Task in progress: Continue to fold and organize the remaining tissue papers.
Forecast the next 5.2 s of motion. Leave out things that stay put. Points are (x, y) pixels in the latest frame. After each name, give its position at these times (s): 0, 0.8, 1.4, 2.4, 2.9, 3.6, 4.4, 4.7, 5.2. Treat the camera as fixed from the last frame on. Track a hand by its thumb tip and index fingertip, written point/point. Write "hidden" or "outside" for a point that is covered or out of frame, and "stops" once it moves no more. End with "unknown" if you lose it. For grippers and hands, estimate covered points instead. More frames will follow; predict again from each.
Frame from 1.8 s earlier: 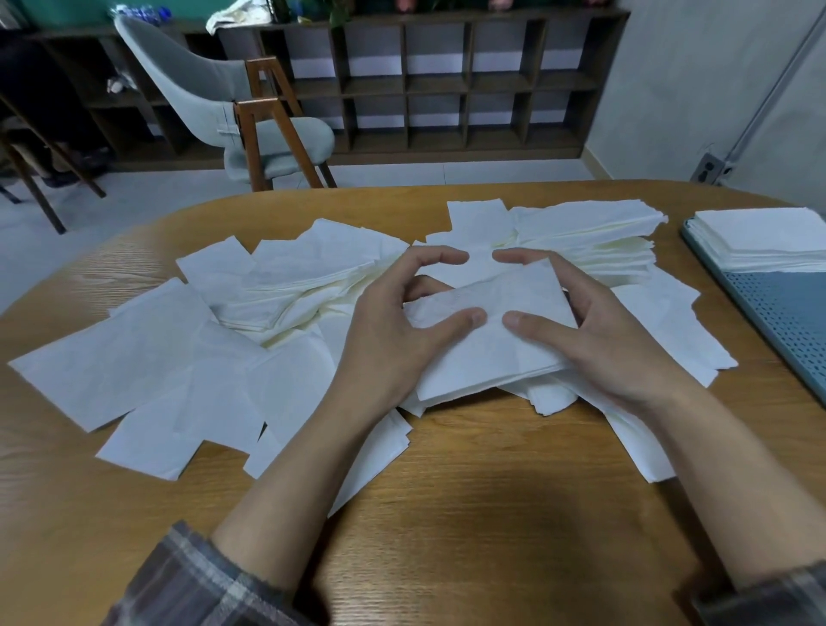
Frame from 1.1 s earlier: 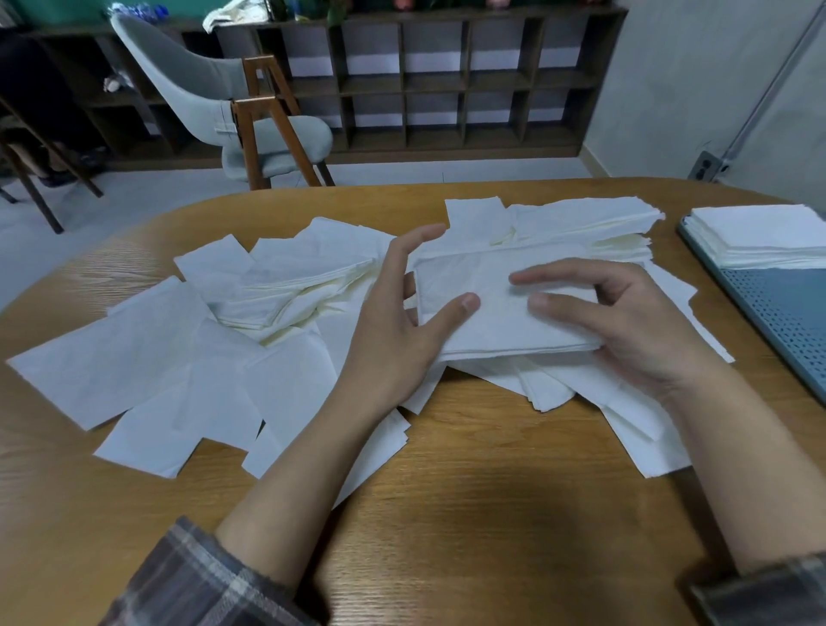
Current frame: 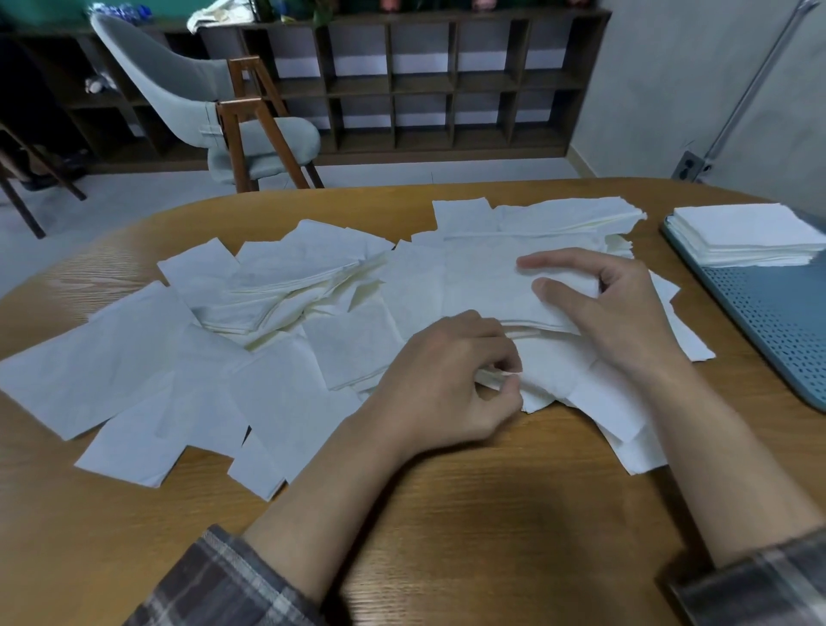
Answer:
thick stack of white tissues: (520, 283) (528, 272) (496, 297) (501, 285) (527, 264) (502, 269) (484, 302) (482, 316) (485, 297)
white tissue sheet: (549, 368) (500, 324) (493, 289) hidden hidden hidden hidden hidden hidden
white tissue sheet: hidden hidden (581, 380) (581, 380) (581, 380) (541, 344) (474, 339) (474, 329) hidden
left hand: (511, 376)/(505, 378) (415, 299)/(463, 291) (455, 286)/(454, 266) (468, 289)/(426, 226) (561, 387)/(569, 366) (488, 318)/(494, 323) (461, 299)/(453, 278) (456, 292)/(441, 272) (459, 292)/(429, 238)
right hand: (543, 284)/(523, 265) (547, 281)/(521, 265) (517, 284)/(514, 239) (526, 293)/(513, 267) (546, 275)/(531, 253) (545, 255)/(515, 266) (494, 305)/(475, 291) (500, 283)/(484, 232) (515, 272)/(532, 199)

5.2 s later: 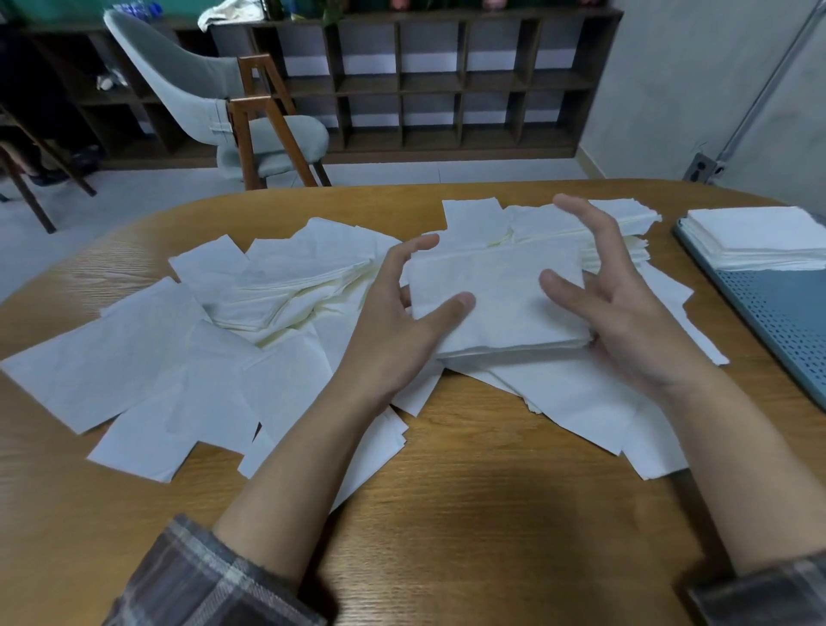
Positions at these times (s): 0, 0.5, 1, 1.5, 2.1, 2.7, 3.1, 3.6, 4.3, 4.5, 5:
thick stack of white tissues: (498, 298) (516, 289) (525, 284) (525, 288) (520, 290) (503, 291) (489, 316) (500, 296) (515, 292) (513, 291) (512, 273)
white tissue sheet: (572, 394) (572, 394) (572, 394) (567, 403) (555, 406) (499, 319) (489, 316) hidden hidden hidden hidden
white tissue sheet: hidden hidden hidden hidden (538, 426) (538, 426) (538, 426) (538, 426) (538, 426) (546, 425) (505, 331)
left hand: (472, 292)/(442, 237) (494, 309)/(452, 236) (519, 378)/(524, 373) (503, 406)/(512, 402) (490, 400)/(502, 411) (441, 278)/(451, 267) (434, 265)/(430, 252) (474, 275)/(439, 238) (536, 405)/(516, 365) (541, 420)/(528, 368) (483, 318)/(473, 307)
right hand: (530, 273)/(548, 199) (534, 292)/(525, 266) (543, 287)/(531, 264) (542, 289)/(529, 264) (544, 290)/(526, 266) (520, 287)/(510, 286) (529, 282)/(503, 247) (543, 256)/(570, 183) (531, 296)/(519, 266) (531, 296)/(516, 268) (586, 237)/(503, 274)

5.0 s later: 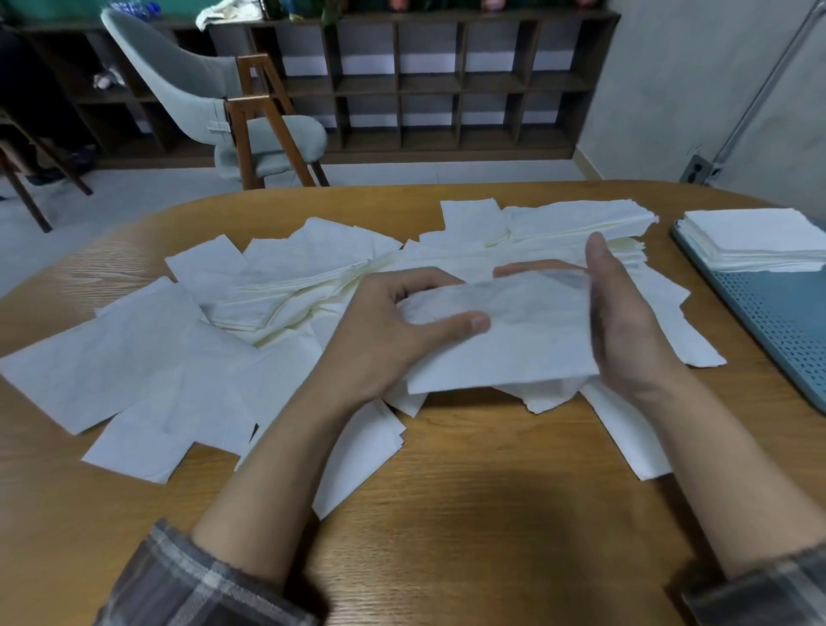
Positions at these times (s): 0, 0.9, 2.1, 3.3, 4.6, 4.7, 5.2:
thick stack of white tissues: (510, 274) (501, 288) (517, 282) (517, 283) (485, 321) (483, 320) (500, 298)
white tissue sheet: (503, 332) (498, 286) hidden hidden hidden hidden hidden
white tissue sheet: hidden (551, 376) (551, 376) (540, 379) (482, 326) (482, 325) hidden
left hand: (481, 318)/(472, 308) (477, 279)/(439, 234) (548, 412)/(550, 381) (516, 378)/(513, 378) (470, 297)/(461, 273) (469, 297)/(460, 274) (455, 243)/(437, 236)
right hand: (583, 238)/(502, 275) (530, 282)/(558, 189) (535, 292)/(524, 250) (538, 291)/(524, 252) (514, 307)/(491, 281) (513, 298)/(491, 282) (543, 264)/(551, 185)

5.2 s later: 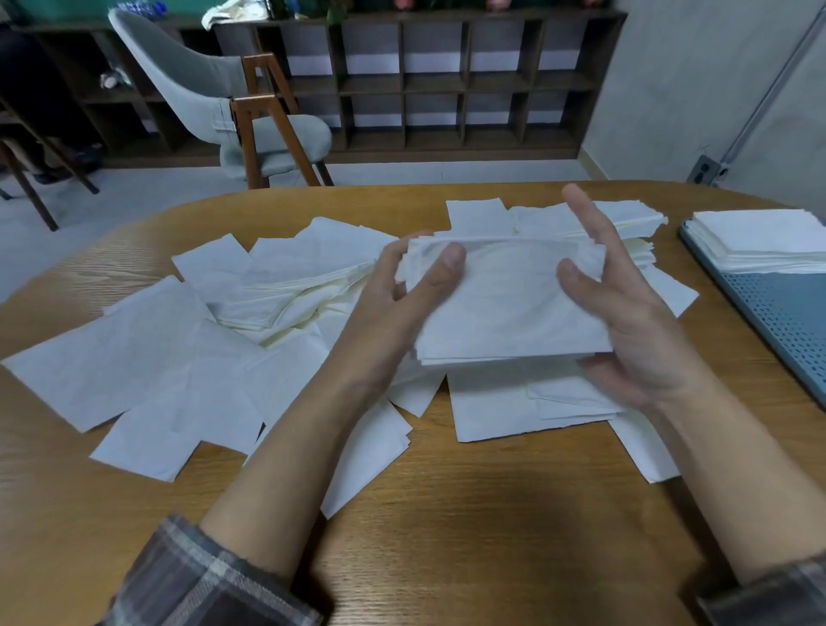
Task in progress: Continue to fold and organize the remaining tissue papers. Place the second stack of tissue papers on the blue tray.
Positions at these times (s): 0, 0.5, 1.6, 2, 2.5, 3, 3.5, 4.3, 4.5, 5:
thick stack of white tissues: (508, 298) (508, 302) (565, 281) outside outside outside (822, 287) stops
thin stack of white tissues: hidden hidden hidden hidden hidden hidden hidden hidden (629, 374) (567, 387)
left hand: (465, 243)/(445, 236) (460, 279)/(433, 216) (536, 291)/(523, 244) (789, 282)/(769, 231) (794, 288)/(783, 254) (781, 283)/(760, 249) (797, 297)/(758, 251) (716, 295)/(710, 289) (600, 341)/(600, 336) (555, 409)/(542, 382)
right hand: (552, 265)/(561, 185) (547, 266)/(556, 210) (574, 302)/(587, 214) outside outside outside (806, 282)/(800, 244) (756, 275)/(737, 243) (665, 308)/(652, 284) (572, 405)/(565, 358)

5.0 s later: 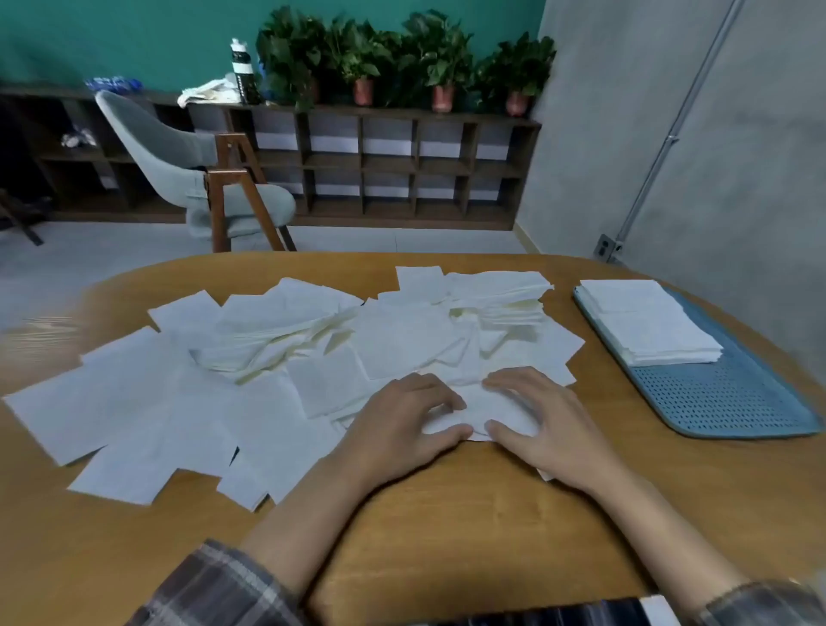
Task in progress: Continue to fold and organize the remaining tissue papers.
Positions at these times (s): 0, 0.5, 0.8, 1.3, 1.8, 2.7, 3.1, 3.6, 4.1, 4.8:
thin stack of white tissues: (484, 410) (489, 414) (494, 402) (472, 362) (488, 359) (472, 372) (470, 380) (468, 381) (485, 358) (484, 360)
white tissue sheet: hidden hidden hidden (468, 420) (486, 413) (470, 383) (470, 380) hidden hidden hidden
left hand: (473, 425)/(466, 407) (466, 423)/(477, 412) (459, 393)/(463, 392) (428, 359)/(431, 359) (485, 435)/(490, 414) (422, 348)/(430, 345) (434, 350)/(433, 342) (439, 363)/(430, 338) (467, 446)/(479, 418) (455, 409)/(459, 409)
right hand: (489, 424)/(483, 388) (510, 438)/(494, 399) (517, 418)/(505, 398) (496, 369)/(503, 319) (509, 362)/(491, 350) (488, 365)/(474, 354) (491, 362)/(481, 363) (483, 374)/(474, 362) (507, 364)/(491, 342) (508, 365)/(487, 344)

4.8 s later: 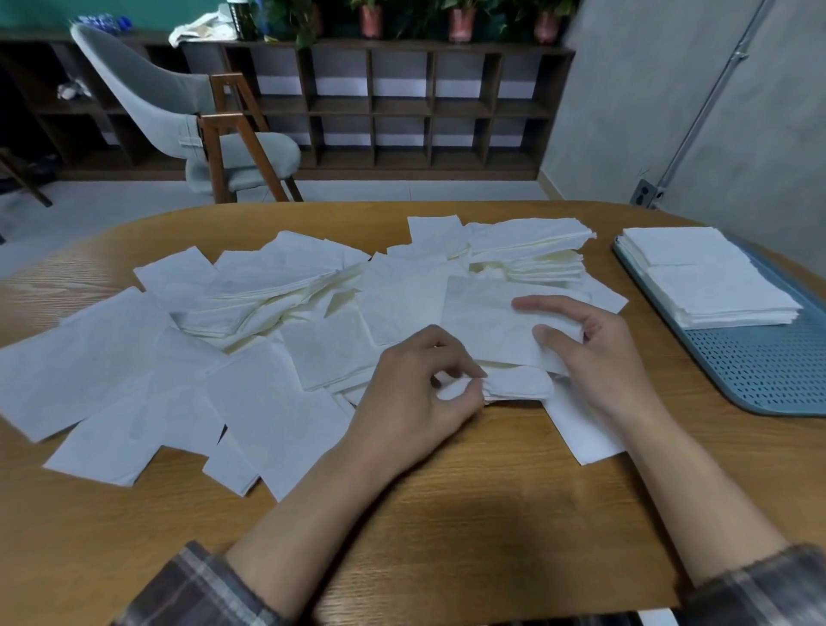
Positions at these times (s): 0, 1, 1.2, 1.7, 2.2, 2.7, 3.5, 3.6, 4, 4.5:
thin stack of white tissues: (510, 323) (498, 328) (492, 353) (492, 361) (486, 360) (514, 325) (503, 323) (497, 320) (489, 351) (482, 364)
white tissue sheet: (501, 385) (492, 356) (490, 349) (488, 359) hidden hidden hidden hidden hidden hidden
white tissue sheet: hidden (482, 418) (482, 418) (482, 418) (482, 418) (482, 418) (500, 377) (501, 367) (486, 366) (481, 367)
left hand: (476, 381)/(480, 381) (457, 332)/(471, 328) (472, 337)/(461, 308) (465, 331)/(457, 309) (451, 323)/(457, 314) (503, 423)/(497, 400) (476, 366)/(484, 373) (470, 353)/(478, 359) (465, 339)/(463, 321) (463, 337)/(458, 322)
right hand: (538, 330)/(514, 304) (504, 361)/(495, 329) (520, 328)/(510, 317) (512, 333)/(497, 327) (507, 347)/(505, 288) (538, 328)/(520, 305) (529, 321)/(511, 308) (530, 314)/(508, 311) (505, 355)/(498, 330) (495, 350)/(493, 323)

